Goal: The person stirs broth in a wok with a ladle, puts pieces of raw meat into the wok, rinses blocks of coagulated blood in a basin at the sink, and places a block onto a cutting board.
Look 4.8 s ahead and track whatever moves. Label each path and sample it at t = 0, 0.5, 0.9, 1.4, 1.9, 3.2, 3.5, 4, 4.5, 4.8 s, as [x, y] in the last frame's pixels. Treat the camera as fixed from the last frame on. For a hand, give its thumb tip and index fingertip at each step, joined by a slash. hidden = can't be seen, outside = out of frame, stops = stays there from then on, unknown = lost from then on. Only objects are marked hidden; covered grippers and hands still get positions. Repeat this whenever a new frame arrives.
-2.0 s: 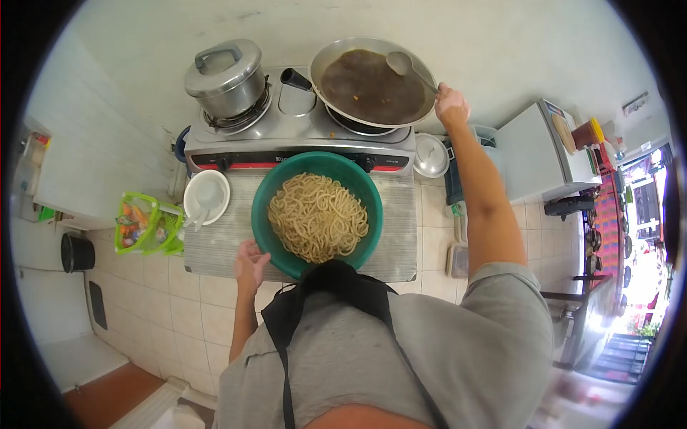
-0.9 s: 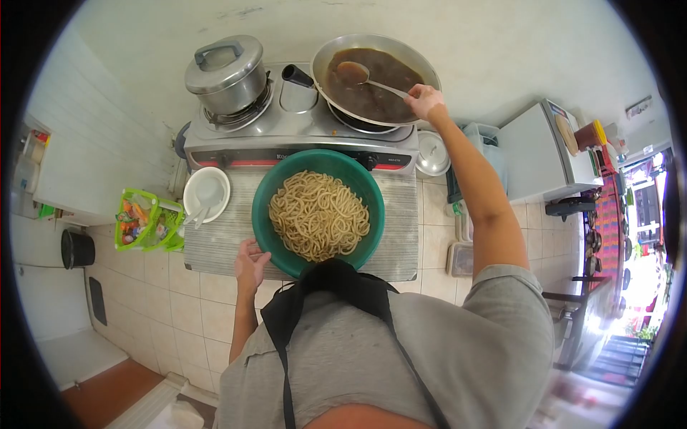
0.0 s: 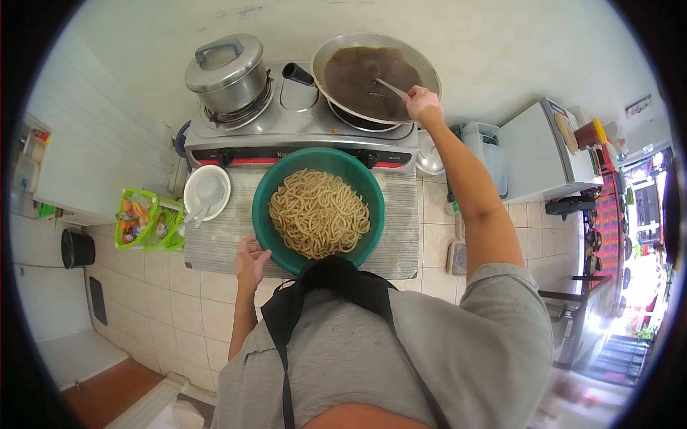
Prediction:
long metal ladle: [390, 87] [368, 86] [380, 70] [402, 105] [397, 99] [365, 105] [367, 104] [367, 104] [374, 113] [357, 184]
right hand: [406, 99]/[411, 94] [388, 99]/[392, 100] [417, 93]/[420, 90] [423, 116]/[427, 113] [416, 107]/[418, 104] [403, 127]/[408, 125] [408, 130]/[412, 127] [409, 134]/[413, 129] [421, 142]/[426, 144] [421, 198]/[422, 189]

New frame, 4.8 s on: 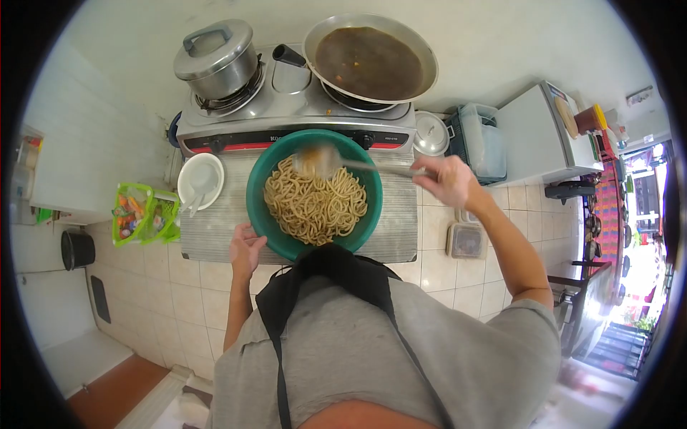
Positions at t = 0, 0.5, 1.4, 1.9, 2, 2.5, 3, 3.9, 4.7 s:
long metal ladle: [352, 164] [426, 61] [381, 82] [391, 57] [409, 53] [423, 87] [403, 98] [391, 58] [351, 217]
left hand: [264, 239]/[250, 224] [265, 239]/[250, 224] [265, 239]/[251, 224] [265, 240]/[251, 224] [265, 239]/[250, 225] [265, 239]/[250, 225] [264, 239]/[250, 225] [264, 238]/[249, 226] [269, 240]/[269, 235]
right hand: [419, 177]/[420, 168] [459, 85]/[462, 85] [405, 94]/[408, 96] [433, 82]/[436, 78] [445, 79]/[447, 76] [450, 101]/[452, 96] [429, 109]/[430, 110] [441, 102]/[445, 95] [415, 236]/[391, 219]

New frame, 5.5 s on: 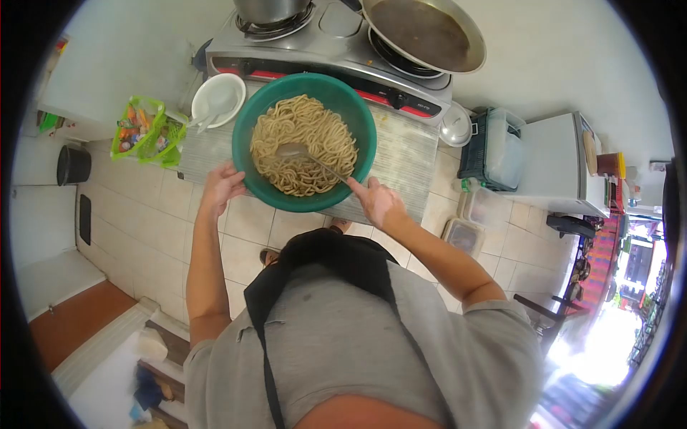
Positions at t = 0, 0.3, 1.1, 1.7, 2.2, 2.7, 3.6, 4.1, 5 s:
long metal ladle: [320, 163] [313, 159] [339, 168] stops
tan oval colander: hidden hidden hidden hidden [42, 113] [42, 113] hidden hidden [34, 154]
left hand: [243, 175]/[244, 167] [218, 254]/[209, 244] [188, 299]/[185, 296] [153, 284]/[156, 289] [106, 267]/[108, 273] [53, 186]/[55, 187] [44, 117]/[48, 115] [38, 131]/[40, 128] unknown
right hand: [366, 202]/[352, 182] [306, 201]/[307, 175] [140, 282]/[134, 276] [81, 213]/[80, 210] [53, 194]/[53, 192] [37, 153]/[37, 151] [33, 142]/[35, 138] [33, 143]/[35, 140] unknown

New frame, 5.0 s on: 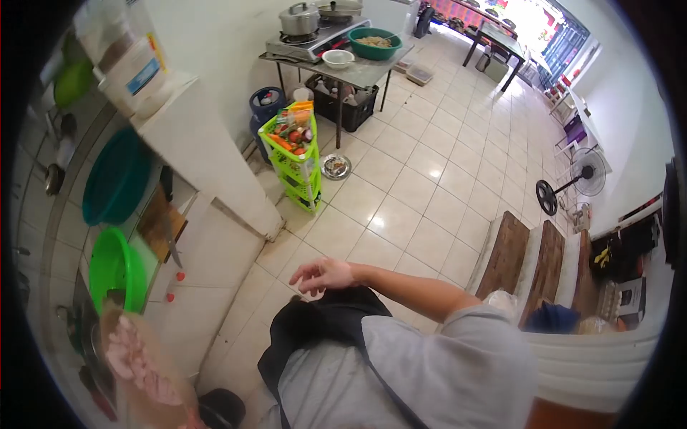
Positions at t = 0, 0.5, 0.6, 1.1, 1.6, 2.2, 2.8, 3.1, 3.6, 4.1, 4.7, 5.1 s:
tan oval colander: [177, 229] [326, 123] [359, 99] [421, 57] [396, 25] [380, 12] [383, 10] [386, 8] [388, 9] outside [424, 17] [466, 26]

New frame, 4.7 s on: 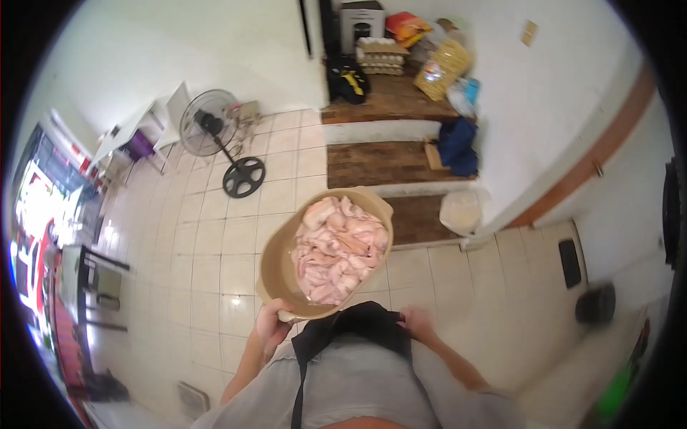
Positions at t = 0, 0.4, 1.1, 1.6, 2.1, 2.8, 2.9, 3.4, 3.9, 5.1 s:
tan oval colander: [326, 253] [236, 194] [198, 135] [219, 102] [223, 93] [223, 95] [223, 96] [223, 97] [224, 107] [237, 109]
left hand: [289, 303]/[294, 285] [220, 240]/[223, 227] [191, 160]/[193, 158] [229, 117]/[226, 120] [240, 105]/[234, 109] [240, 106]/[233, 112] [240, 106]/[233, 112] [241, 108]/[234, 113] [245, 118]/[239, 122] [265, 96]/[260, 109]
right hand: [399, 319]/[402, 316] [356, 186]/[361, 181] outside outside [334, 4]/[335, 4] [333, 13]/[333, 14] [333, 14]/[333, 15] [333, 19]/[332, 20] [320, 23]/[318, 25] [215, 137]/[216, 138]

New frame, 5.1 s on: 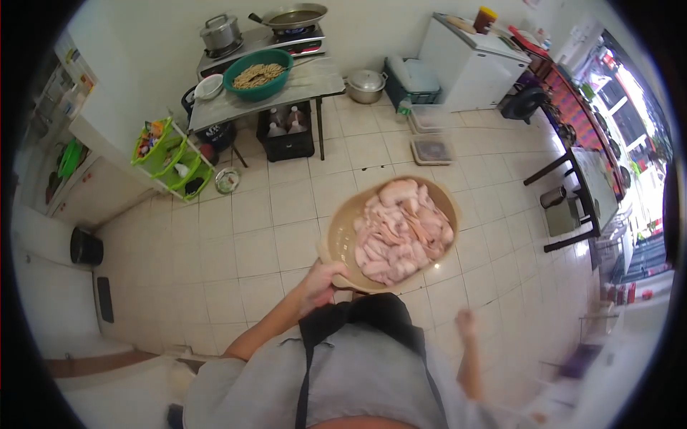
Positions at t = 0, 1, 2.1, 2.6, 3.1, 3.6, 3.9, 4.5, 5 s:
tan oval colander: [391, 234] [311, 112] [286, 49] [285, 48] [286, 52] [285, 52] [285, 52] [290, 45] [292, 46]
handful of raw meat strips: [413, 211] [324, 94] [291, 16] outside [306, 8] [318, 15] [315, 21] stops
second bunch of raw meat strips: [388, 250] [388, 250] [388, 250] [388, 250] [388, 250] [388, 250] [388, 250] [284, 54] [286, 58]
left hand: [346, 275]/[353, 253] [295, 144]/[300, 138] [271, 68]/[275, 66] [269, 68]/[273, 66] [270, 70]/[270, 68] [273, 69]/[270, 68] [273, 69]/[271, 68] [277, 61]/[279, 60] [277, 64]/[278, 62]
right hand: [460, 315]/[458, 316] [315, 120]/[306, 101] [289, 22]/[284, 20] outside [299, 4]/[300, 2] [316, 15]/[316, 9] [316, 2]/outside [287, 60]/[270, 56] [281, 60]/[274, 59]

